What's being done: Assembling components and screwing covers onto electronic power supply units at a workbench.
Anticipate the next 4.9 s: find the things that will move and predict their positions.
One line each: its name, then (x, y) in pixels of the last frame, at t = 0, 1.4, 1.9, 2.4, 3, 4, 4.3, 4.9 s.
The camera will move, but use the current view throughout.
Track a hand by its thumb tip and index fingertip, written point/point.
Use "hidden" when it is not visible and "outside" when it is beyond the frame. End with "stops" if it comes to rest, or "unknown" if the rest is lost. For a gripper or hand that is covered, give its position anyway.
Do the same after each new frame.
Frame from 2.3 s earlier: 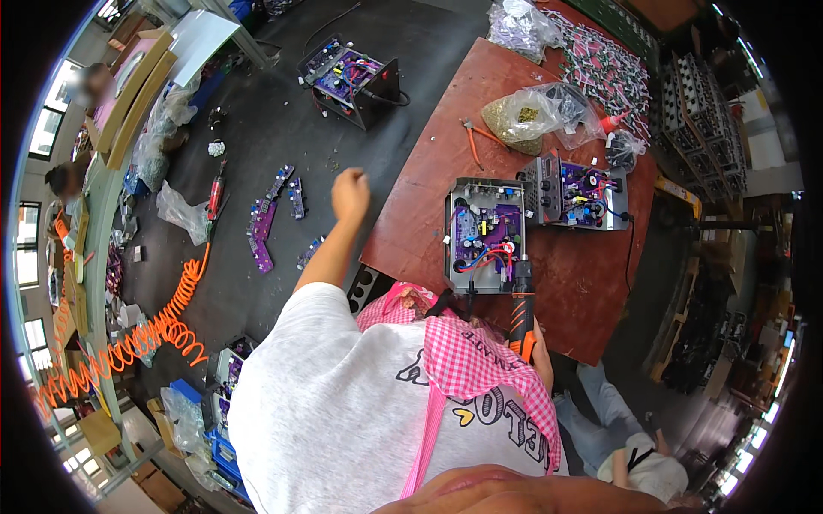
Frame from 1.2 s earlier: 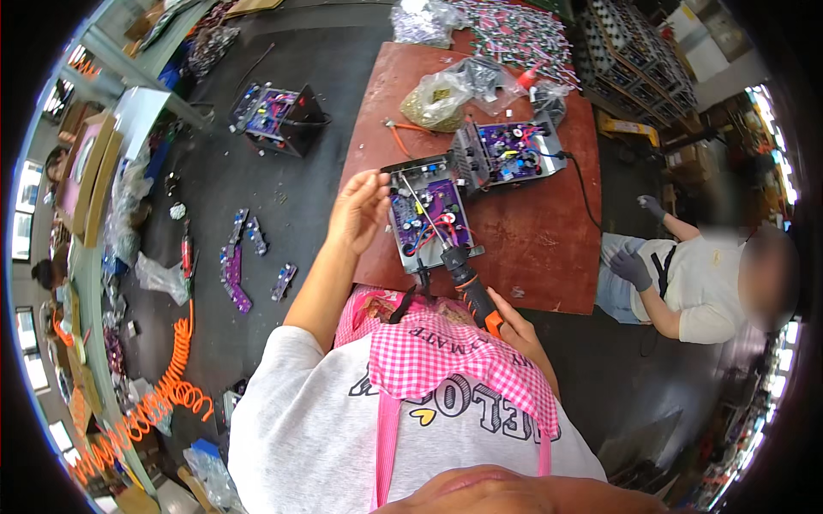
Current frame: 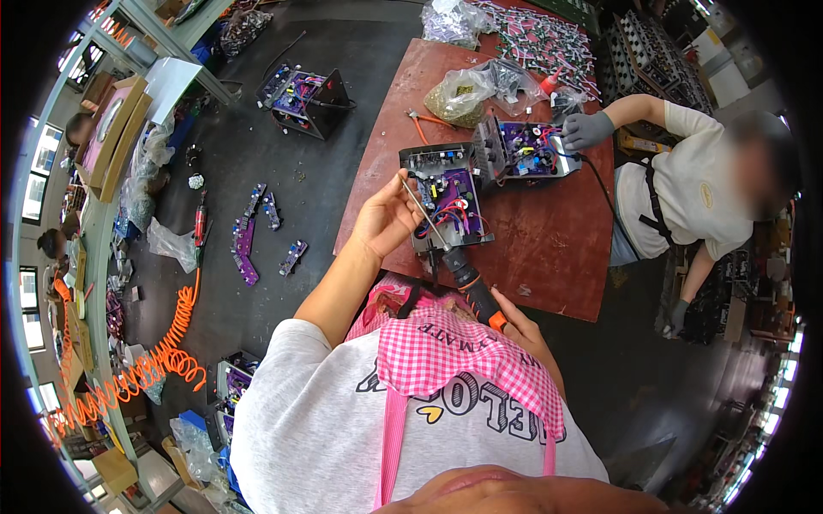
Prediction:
grey power supply unit with purple board: (445, 199) (460, 204) stops
left hand: (395, 176)/(403, 173) (414, 166)/(409, 171) stops
right hand: (501, 323)/(494, 293) (492, 321)/(485, 297) (486, 312)/(480, 292) (485, 309)/(477, 290) (485, 309)/(477, 290) (483, 308)/(476, 289) stops

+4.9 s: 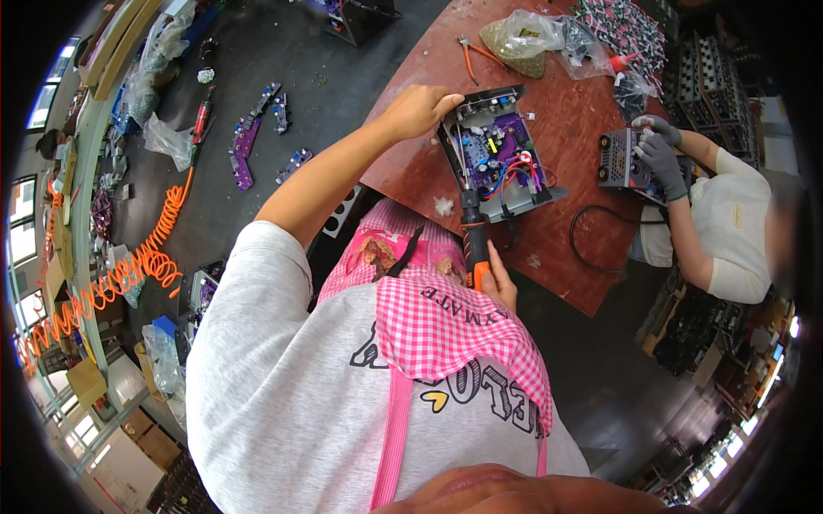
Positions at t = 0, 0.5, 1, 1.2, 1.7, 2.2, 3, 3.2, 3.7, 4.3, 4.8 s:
orange and black electric screwdriver: (473, 231) (483, 236) (483, 223) (484, 220) (476, 235) (394, 184) (328, 130) stops
grey power supply unit with purple board: (499, 155) (500, 155) (495, 154) (496, 153) (489, 149) (499, 154) (499, 154) (499, 154) (489, 150) (483, 144) (482, 145)
left hand: (460, 98)/(448, 103) (471, 101)/(462, 105) (472, 95)/(459, 102) (470, 95)/(460, 101) (453, 92)/(448, 93) (398, 182)/(407, 171) (390, 137)/(389, 117) (437, 131)/(438, 106) (436, 98)/(445, 94) (415, 152)/(416, 135) (413, 124)/(419, 104)
right hand: (486, 267)/(486, 244) (485, 254)/(487, 230) (467, 248)/(458, 223) (494, 264)/(484, 241) (487, 261)/(485, 235) (401, 243)/(414, 197) (563, 212)/(571, 201) (574, 194)/(575, 183) (538, 193)/(536, 175) (550, 129)/(533, 111) (547, 158)/(558, 137)

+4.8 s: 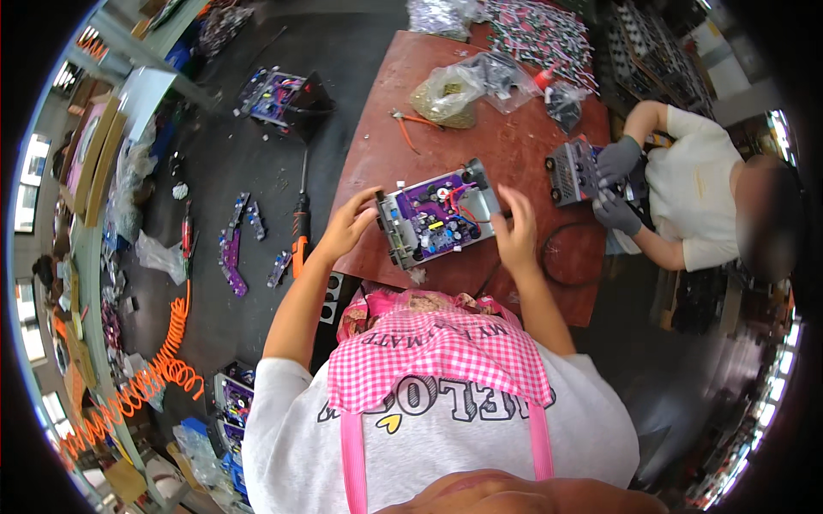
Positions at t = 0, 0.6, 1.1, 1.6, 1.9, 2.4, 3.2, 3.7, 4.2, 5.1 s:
grey power supply unit with purple board: (437, 215) (456, 226) (474, 184) (467, 197) (442, 211) (447, 206) (451, 191) (457, 199) (447, 201) (447, 201)
small black control knob: hidden hidden hidden hidden hidden hidden hidden (520, 157) (486, 194) (478, 207)
left hand: (374, 211)/(376, 190) (421, 241)/(409, 233) (449, 138)/(436, 145) (431, 169)/(422, 159) (404, 185)/(396, 176) (435, 196)/(442, 177) (447, 198)/(442, 186) (466, 187)/(465, 170) (476, 194)/(471, 182) (465, 209)/(469, 214)
right hand: (499, 208)/(504, 185) (512, 170)/(502, 160) (520, 174)/(524, 162) (489, 171)/(499, 168) (463, 186)/(469, 179) (483, 148)/(488, 141) (502, 101)/(510, 97) (523, 159)/(518, 156) (481, 206)/(480, 185) (473, 217)/(476, 194)

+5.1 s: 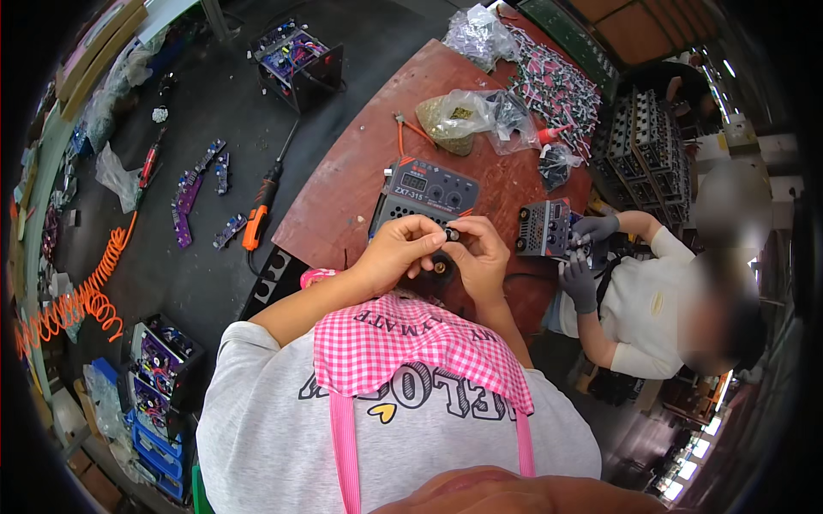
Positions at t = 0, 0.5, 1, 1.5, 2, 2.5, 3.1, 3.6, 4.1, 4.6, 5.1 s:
small black control knob: (451, 235) (448, 197) (442, 193) stops
small black control knob: hidden hidden hidden hidden hidden hidden (425, 213) (449, 225) (465, 218) (468, 204) (469, 204)
left hand: (439, 233)/(440, 239) (412, 186)/(399, 155) (413, 187)/(401, 154) (413, 187)/(403, 153) (413, 188)/(403, 154) (410, 187)/(401, 152) (411, 176)/(439, 176) (440, 221)/(454, 213) (438, 217)/(444, 215) (418, 197)/(407, 154) (418, 198)/(407, 154)
right hand: (443, 243)/(454, 223) (445, 206)/(448, 189) (444, 203)/(444, 185) (443, 202)/(442, 185) (444, 202)/(439, 186) (442, 202)/(437, 186) (436, 220)/(437, 204) (448, 235)/(453, 218) (465, 227)/(468, 210) (470, 211)/(468, 193) (467, 212)/(468, 198)

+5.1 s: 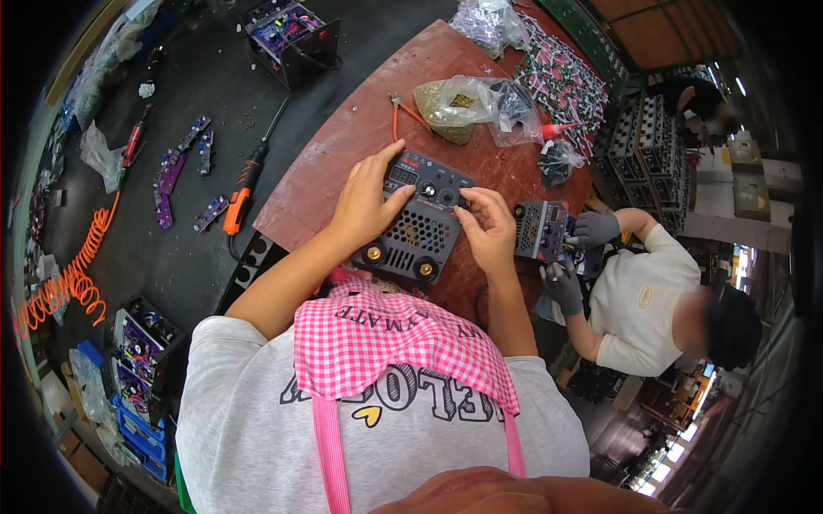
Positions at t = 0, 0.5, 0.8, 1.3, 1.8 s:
right hand: (461, 210)/(463, 194) (455, 210)/(465, 195) (443, 209)/(457, 191) (449, 208)/(453, 190) (449, 206)/(454, 191)

